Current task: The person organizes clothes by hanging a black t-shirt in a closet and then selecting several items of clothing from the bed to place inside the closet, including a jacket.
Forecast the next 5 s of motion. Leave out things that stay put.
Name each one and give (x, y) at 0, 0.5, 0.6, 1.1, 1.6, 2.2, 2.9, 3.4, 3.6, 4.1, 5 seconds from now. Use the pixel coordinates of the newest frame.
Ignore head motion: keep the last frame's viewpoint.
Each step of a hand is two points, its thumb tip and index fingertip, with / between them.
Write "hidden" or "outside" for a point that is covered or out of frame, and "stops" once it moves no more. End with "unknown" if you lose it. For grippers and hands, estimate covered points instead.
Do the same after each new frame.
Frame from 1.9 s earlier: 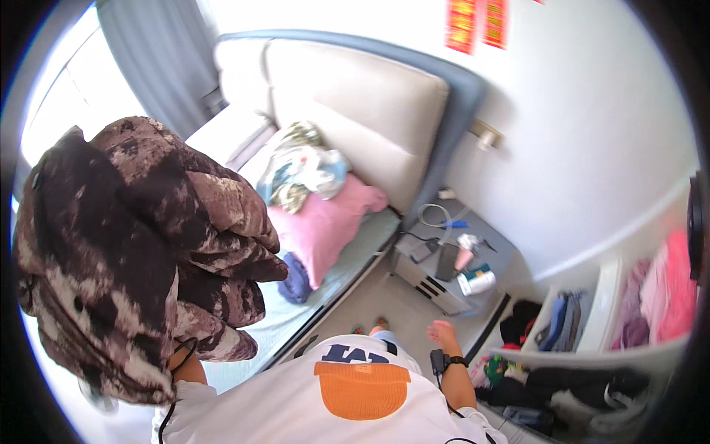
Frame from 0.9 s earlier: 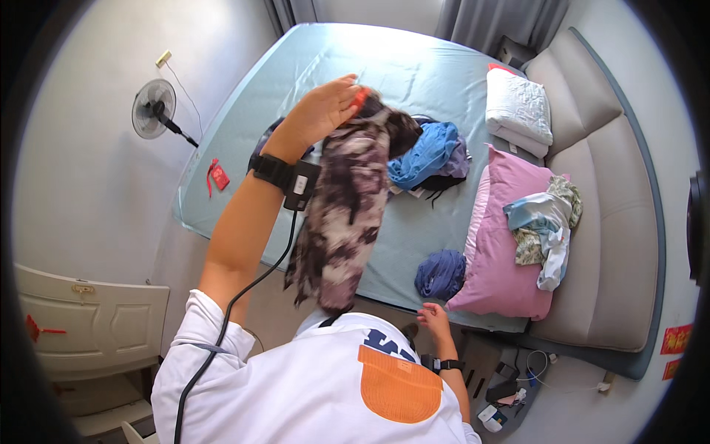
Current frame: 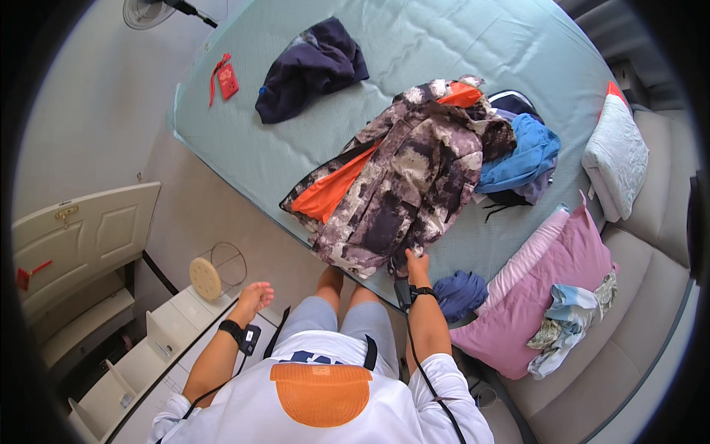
camouflage jacket with orange lining: (399, 178) (397, 175) (406, 173) (403, 174) (418, 179) (419, 178) (438, 199) (440, 197) (447, 198) (437, 195) (431, 206)
left hand: (265, 288)/(269, 286) (309, 246)/(311, 244) (325, 235)/(325, 233) (422, 268)/(434, 235) (425, 286)/(430, 278) (413, 336)/(434, 319) (335, 232)/(328, 199) (327, 206)/(329, 197) (332, 217)/(332, 209) (347, 267)/(350, 256) (354, 274)/(353, 264)
right hand: (406, 248)/(418, 250) (493, 262)/(499, 261) (488, 257)/(483, 262) (455, 247)/(447, 245) (465, 270)/(465, 255) (487, 292)/(488, 284) (486, 280)/(487, 274) (454, 273)/(460, 256) (464, 258)/(469, 241) (454, 245)/(452, 247) (411, 294)/(407, 296)

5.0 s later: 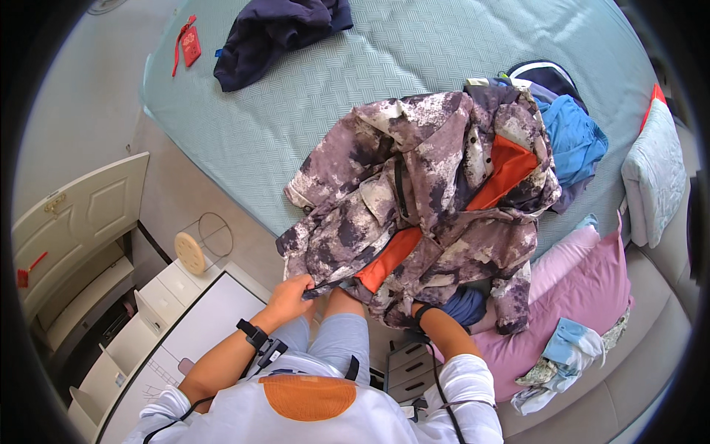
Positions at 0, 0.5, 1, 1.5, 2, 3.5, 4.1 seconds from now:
camouflage jacket with orange lining: (427, 205) (429, 214) (430, 215) (443, 219) (446, 235) (438, 255) (445, 212)
small dark scrap: hidden hidden hidden (454, 312) (449, 437) hidden hidden
left hand: (311, 299)/(310, 288) (312, 300)/(310, 290) (314, 303)/(311, 291) (318, 299)/(315, 288) (314, 295)/(312, 285) (302, 272)/(305, 272) (341, 207)/(344, 189)
right hand: (392, 311)/(387, 311) (394, 313)/(392, 312) (394, 313)/(395, 310) (457, 316)/(452, 302) (452, 439)/(458, 424) (347, 355)/(344, 349) (382, 219)/(392, 204)

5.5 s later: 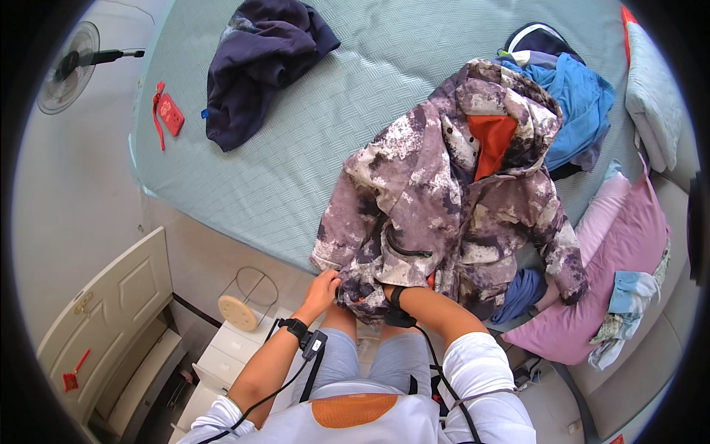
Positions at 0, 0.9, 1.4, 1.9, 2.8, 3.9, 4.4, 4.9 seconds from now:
camouflage jacket with orange lining: (449, 200) (446, 204) (394, 193) (383, 258) (400, 301) (512, 246) (382, 193) (382, 193)
left hand: (338, 281)/(337, 278) (218, 204)/(211, 198) (217, 256)/(215, 251) (204, 362)/(223, 344) unknown
right hand: (348, 291)/(345, 286) (401, 299)/(413, 288) (437, 269)/(438, 268) (309, 437)/(316, 391) outside unknown

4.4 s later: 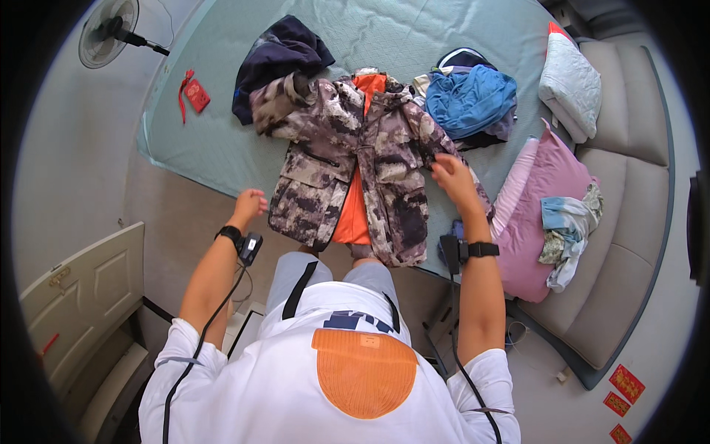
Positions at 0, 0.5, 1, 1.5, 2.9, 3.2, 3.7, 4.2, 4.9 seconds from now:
camouflage jacket with orange lining: (355, 166) (355, 166) (363, 151) (388, 166) (384, 306) (409, 330) (450, 417) (459, 438) (498, 427)
left hand: (258, 199)/(263, 195) (314, 194)/(319, 191) (351, 143)/(350, 139) (410, 117)/(400, 87) outside outside (417, 419)/(448, 405) outside outside
right hand: (435, 167)/(436, 159) (441, 162)/(435, 171) (469, 134)/(470, 136) (481, 185)/(478, 179) (388, 424)/(429, 416) (422, 438)/(435, 434) outside outside outside

